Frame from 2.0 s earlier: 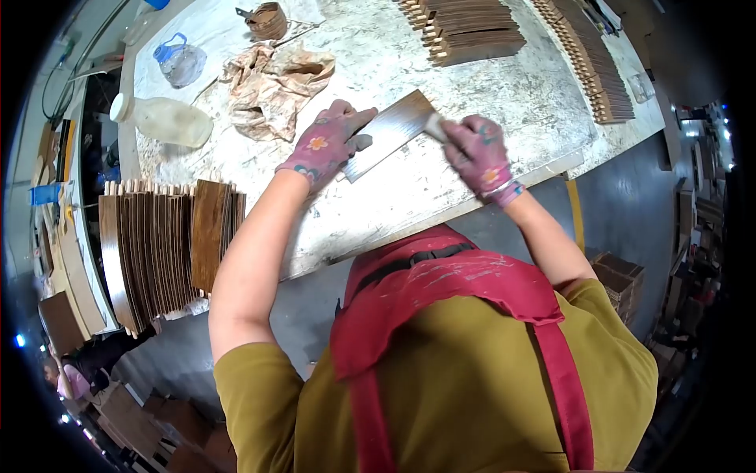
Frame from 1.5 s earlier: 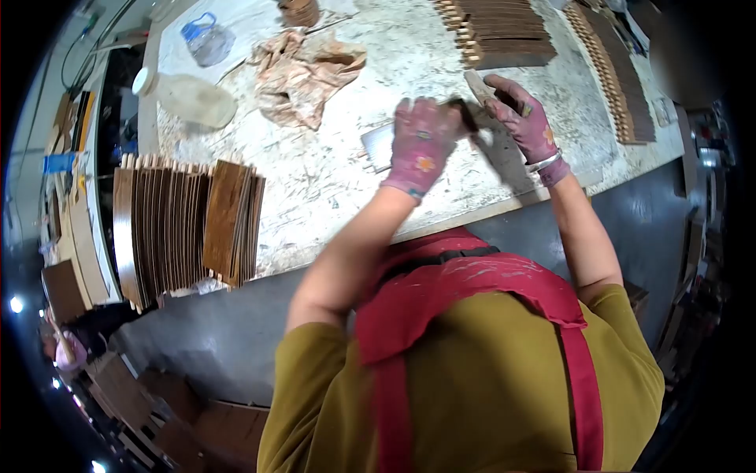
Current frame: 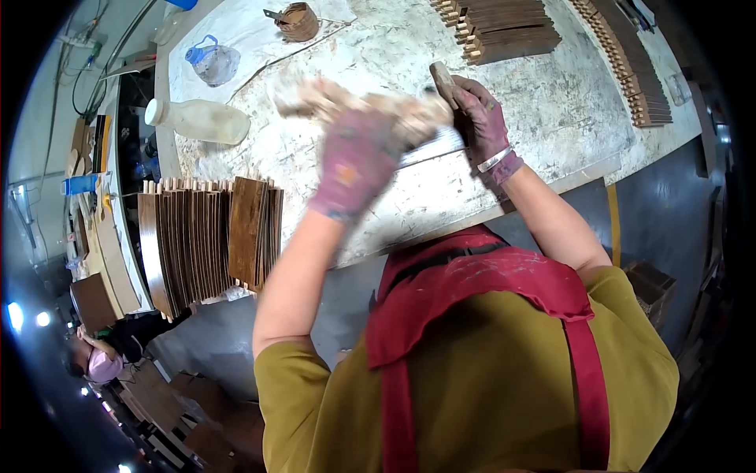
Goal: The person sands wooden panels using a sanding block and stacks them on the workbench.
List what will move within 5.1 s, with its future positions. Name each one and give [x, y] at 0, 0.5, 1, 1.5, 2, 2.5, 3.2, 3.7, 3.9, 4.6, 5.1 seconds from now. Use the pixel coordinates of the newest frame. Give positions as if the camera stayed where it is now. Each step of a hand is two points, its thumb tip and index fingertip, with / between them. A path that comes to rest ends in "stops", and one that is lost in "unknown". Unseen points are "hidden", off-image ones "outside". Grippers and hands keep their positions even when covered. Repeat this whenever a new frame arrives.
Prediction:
sanding block: [444, 85] [437, 93] [382, 189] [367, 187] [407, 159] [440, 167] [413, 186] [460, 155] [518, 137] [521, 128] [470, 112]
stained cloth rag: [366, 110] [357, 148] [354, 122] [407, 114] [328, 103] [303, 127] [303, 127] [302, 124] [324, 120] [304, 118] [304, 118]
glossy brown wooden panel: [425, 142] [429, 141] [451, 129] [450, 127] [449, 126] [436, 137] [436, 137] [433, 138] [433, 138] [417, 109] [438, 143]
left hand: [395, 139]/[384, 126] [401, 167]/[393, 154] [370, 101]/[380, 84] [486, 127]/[503, 117] [359, 67]/[359, 54] [392, 148]/[408, 122] [403, 151]/[405, 121] [375, 128]/[376, 116] [329, 81]/[324, 58] [413, 128]/[397, 94] [432, 170]/[416, 130]
right hand: [457, 89]/[448, 82] [448, 94]/[442, 84] [386, 199]/[374, 173] [364, 193]/[346, 176] [419, 162]/[410, 150] [445, 186]/[443, 151] [424, 204]/[416, 176] [463, 172]/[465, 139] [514, 150]/[522, 125] [529, 134]/[521, 120] [477, 116]/[476, 108]

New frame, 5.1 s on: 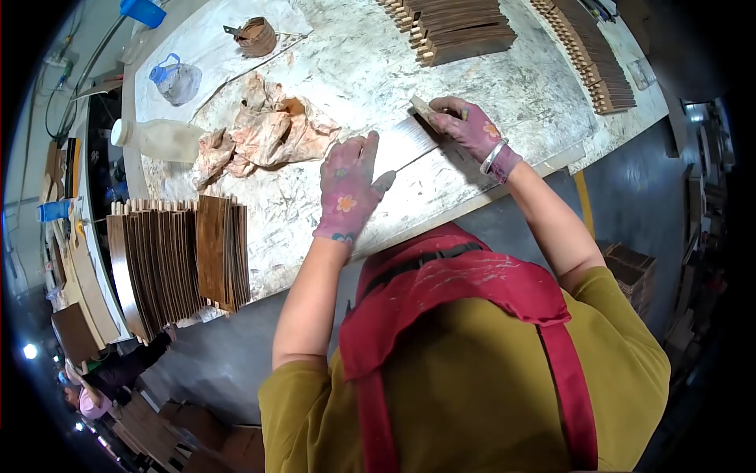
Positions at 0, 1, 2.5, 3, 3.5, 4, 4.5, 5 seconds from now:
sanding block: [425, 114] [336, 170] [408, 104] [404, 108] [408, 109] [366, 219] [337, 218] [335, 207]
stained cloth rag: [267, 132] [267, 132] [309, 124] [340, 167] [295, 132] [352, 111] [379, 96] [320, 76]
glossy brown wooden panel: [396, 148] [394, 150] [381, 159] [382, 159] [383, 159] [400, 149] [397, 149] [390, 152]
left hand: [390, 174]/[371, 136] [424, 195]/[416, 163] [308, 134]/[304, 117] [356, 193]/[355, 171] [341, 134]/[328, 123] [375, 119]/[367, 106] [431, 101]/[425, 79] [360, 62]/[356, 41]
right hand: [432, 117]/[431, 109] [344, 176]/[341, 155] [422, 106]/[409, 98] [420, 109]/[408, 100] [425, 108]/[410, 103] [374, 226]/[360, 205] [346, 229]/[333, 209] [345, 216]/[333, 196]

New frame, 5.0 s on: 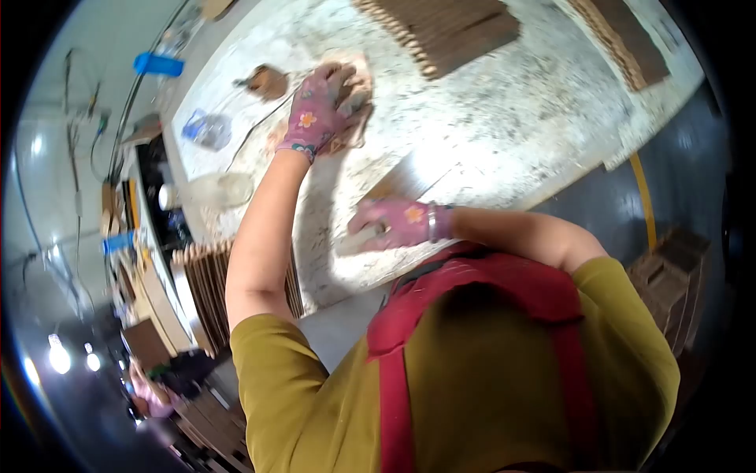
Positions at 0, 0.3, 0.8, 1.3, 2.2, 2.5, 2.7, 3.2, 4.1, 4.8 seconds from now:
sanding block: [359, 240] [471, 120] [386, 174] [231, 240] [436, 156] [571, 59] [546, 25] outside outside [455, 32]
stained cloth rag: [334, 109] [319, 116] stops
glossy brown wooden panel: [406, 180] [401, 184] [263, 273] [264, 279] stops
bunch of brown wooden panels: hidden hidden hidden hidden [464, 42] [464, 42] [464, 42] [464, 42] [461, 34] [419, 94]
left hand: [360, 97]/[351, 76] [402, 193]/[379, 159] [287, 282]/[256, 271] [291, 316]/[272, 322] [392, 206]/[368, 174] [452, 72]/[418, 40] [459, 69]/[403, 40] [462, 57]/[409, 26] [423, 34]/[389, 18] [371, 102]/[347, 95]
right hand: [368, 248]/[357, 229] [483, 128]/[466, 117] [401, 172]/[386, 160] [229, 234]/[231, 227] [451, 152]/[434, 148] [575, 67]/[565, 59] [556, 28]/[547, 25] outside outside [466, 30]/[448, 30]

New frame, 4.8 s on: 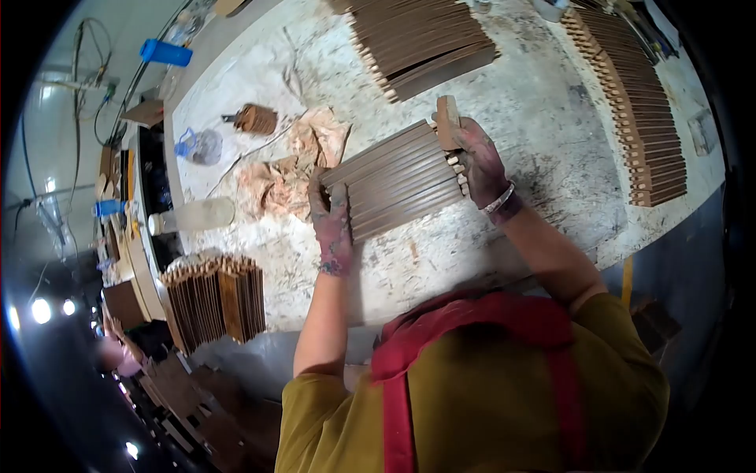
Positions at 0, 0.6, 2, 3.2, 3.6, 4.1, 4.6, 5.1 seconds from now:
sanding block: [448, 123] [445, 104] [469, 168] [438, 167] [432, 175] [432, 159] [492, 159] [494, 197]
bunch of brown wooden panels: [393, 180] [359, 171] [348, 153] stops
small stack of wooden panels: hidden hidden [376, 249] [396, 234] [395, 251] [377, 252] stops
glossy brown wooden panel: hidden hidden [374, 231] [395, 226] [393, 243] [377, 238] stops
left hand: [341, 186]/[322, 167] [303, 204]/[284, 187] [373, 274]/[331, 236] [397, 257]/[371, 204] [388, 271]/[382, 220] [390, 254]/[378, 206] [403, 239]/[382, 188] [407, 247]/[384, 199]
right hand: [459, 126]/[442, 115] [452, 109]/[442, 105] [484, 177]/[465, 152] [449, 170]/[438, 161] [443, 172]/[419, 166] [446, 151]/[426, 149] [506, 163]/[481, 154] [486, 194]/[470, 178]

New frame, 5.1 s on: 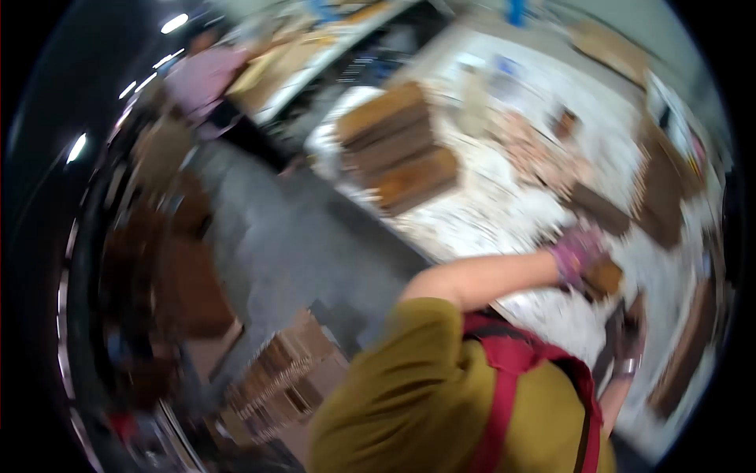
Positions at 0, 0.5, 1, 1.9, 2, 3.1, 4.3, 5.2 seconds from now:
sanding block: [635, 310] [633, 286] [616, 318] [608, 235] [592, 227] [662, 269] [645, 294] [625, 277]
glossy brown wooden panel: [597, 268] [597, 268] [597, 268] [597, 268] [597, 268] [597, 263] [605, 253] [597, 267]
left hand: [585, 289]/[607, 253] [596, 285]/[618, 265] [597, 284]/[615, 267] [593, 285]/[607, 278] [593, 286]/[607, 278] [566, 273]/[585, 230] [585, 248]/[617, 232] [585, 281]/[609, 254]
right hand: [637, 304]/[633, 290] [638, 290]/[635, 282] [618, 323]/[620, 314] [612, 243]/[614, 230] [596, 234]/[597, 219] [666, 270]/[663, 265] [652, 304]/[646, 293] [623, 280]/[628, 276]

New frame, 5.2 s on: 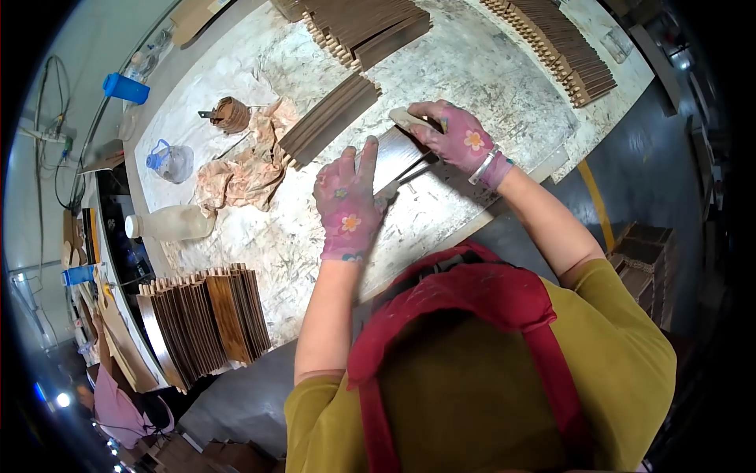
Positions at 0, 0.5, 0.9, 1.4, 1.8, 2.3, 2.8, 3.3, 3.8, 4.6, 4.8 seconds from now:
sanding block: [412, 123] [375, 217] [416, 168] [382, 150] [316, 203] [369, 94] [450, 80] [431, 94] [426, 105] [418, 122] [418, 130]
glossy brown wooden panel: [382, 163] [376, 171] [377, 171] [359, 182] [358, 176] [368, 170] [374, 161] [247, 244] [217, 313] [221, 324] [221, 324]
left hand: [392, 183]/[372, 141] [374, 159]/[371, 132] [376, 155]/[373, 134] [426, 169]/[412, 143] [419, 169]/[409, 144] [368, 212]/[322, 174] [387, 204]/[355, 153] [263, 266]/[252, 247] [228, 330]/[201, 322] [399, 182]/[371, 140] [399, 182]/[373, 141]
right hand: [414, 130]/[415, 114] [392, 231]/[376, 213] [430, 181]/[419, 161] [404, 165]/[387, 138] [333, 198]/[311, 200] [380, 103]/[375, 90] [464, 81]/[456, 72] [446, 97]/[432, 82] unknown

